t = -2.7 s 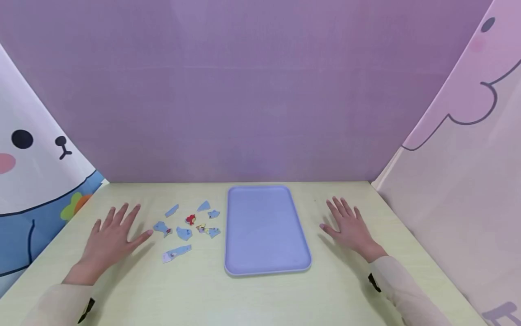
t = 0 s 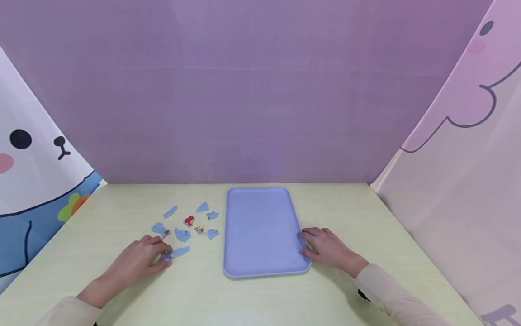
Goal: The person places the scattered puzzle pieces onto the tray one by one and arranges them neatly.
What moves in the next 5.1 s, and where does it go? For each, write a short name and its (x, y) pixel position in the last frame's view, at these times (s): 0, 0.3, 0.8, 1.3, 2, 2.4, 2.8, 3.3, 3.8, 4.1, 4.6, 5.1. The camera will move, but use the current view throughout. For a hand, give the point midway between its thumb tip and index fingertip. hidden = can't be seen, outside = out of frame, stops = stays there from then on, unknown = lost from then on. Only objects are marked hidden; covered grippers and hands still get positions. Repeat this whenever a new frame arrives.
long blue and pink puzzle piece: (177, 253) (177, 253) (177, 253) (177, 250) (189, 237) (196, 229) (205, 220) (219, 212) (227, 205) (231, 203) (235, 201) (238, 200)
left hand: (168, 259) (168, 258) (168, 258) (168, 253) (181, 241) (189, 232) (199, 222) (212, 215) (220, 207) (224, 204) (229, 202) (232, 201)

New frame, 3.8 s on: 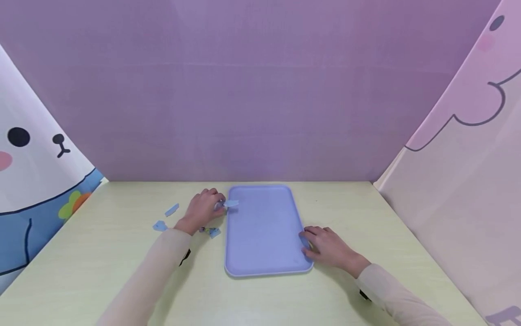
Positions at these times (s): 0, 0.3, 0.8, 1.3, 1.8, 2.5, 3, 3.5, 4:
long blue and pink puzzle piece: (229, 204) (233, 202) (237, 200) (240, 198) stops
left hand: (222, 206) (225, 203) (230, 201) (233, 199) (236, 197) (239, 197) (239, 198) (239, 197) (235, 197)

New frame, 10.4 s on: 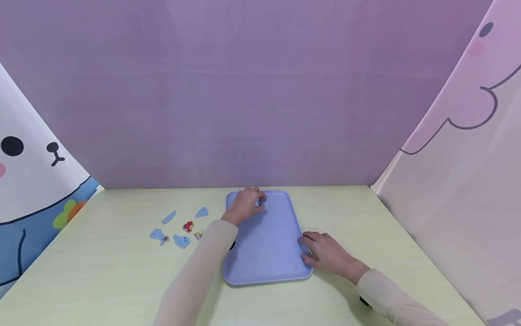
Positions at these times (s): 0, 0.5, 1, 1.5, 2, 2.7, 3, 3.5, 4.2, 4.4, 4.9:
left hand: (263, 204) (264, 203) (265, 205) (265, 205) (266, 203) (266, 201) (264, 202) (260, 202) (248, 208) (245, 212) (237, 222)

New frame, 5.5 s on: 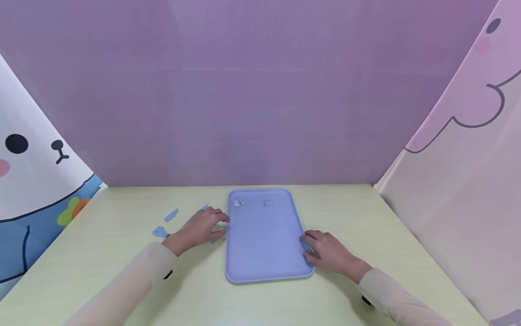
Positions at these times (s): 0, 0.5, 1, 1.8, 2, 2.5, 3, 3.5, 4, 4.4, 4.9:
yellow and blue puzzle piece: (209, 236) (209, 236) (209, 236) (209, 236) (209, 236) (209, 235) (208, 236) (208, 232) (213, 226) (225, 224) (236, 219)
left hand: (226, 228) (211, 233) (202, 237) (203, 235) (203, 235) (203, 237) (203, 237) (203, 233) (210, 228) (219, 226) (231, 220)

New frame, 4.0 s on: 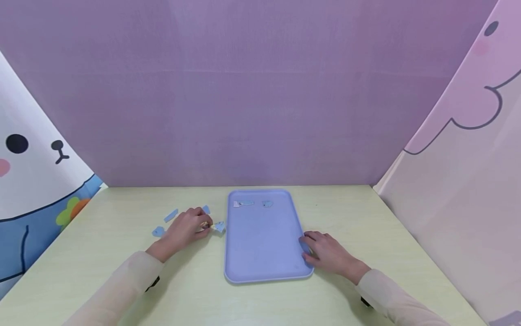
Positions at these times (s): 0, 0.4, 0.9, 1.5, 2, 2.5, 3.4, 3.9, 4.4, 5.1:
yellow and blue puzzle piece: (212, 226) (224, 224) (235, 219) (242, 216) stops
left hand: (209, 229) (218, 226) (231, 221) (237, 218) (238, 217) (239, 217) (225, 212) (211, 212) (206, 212) (205, 210)

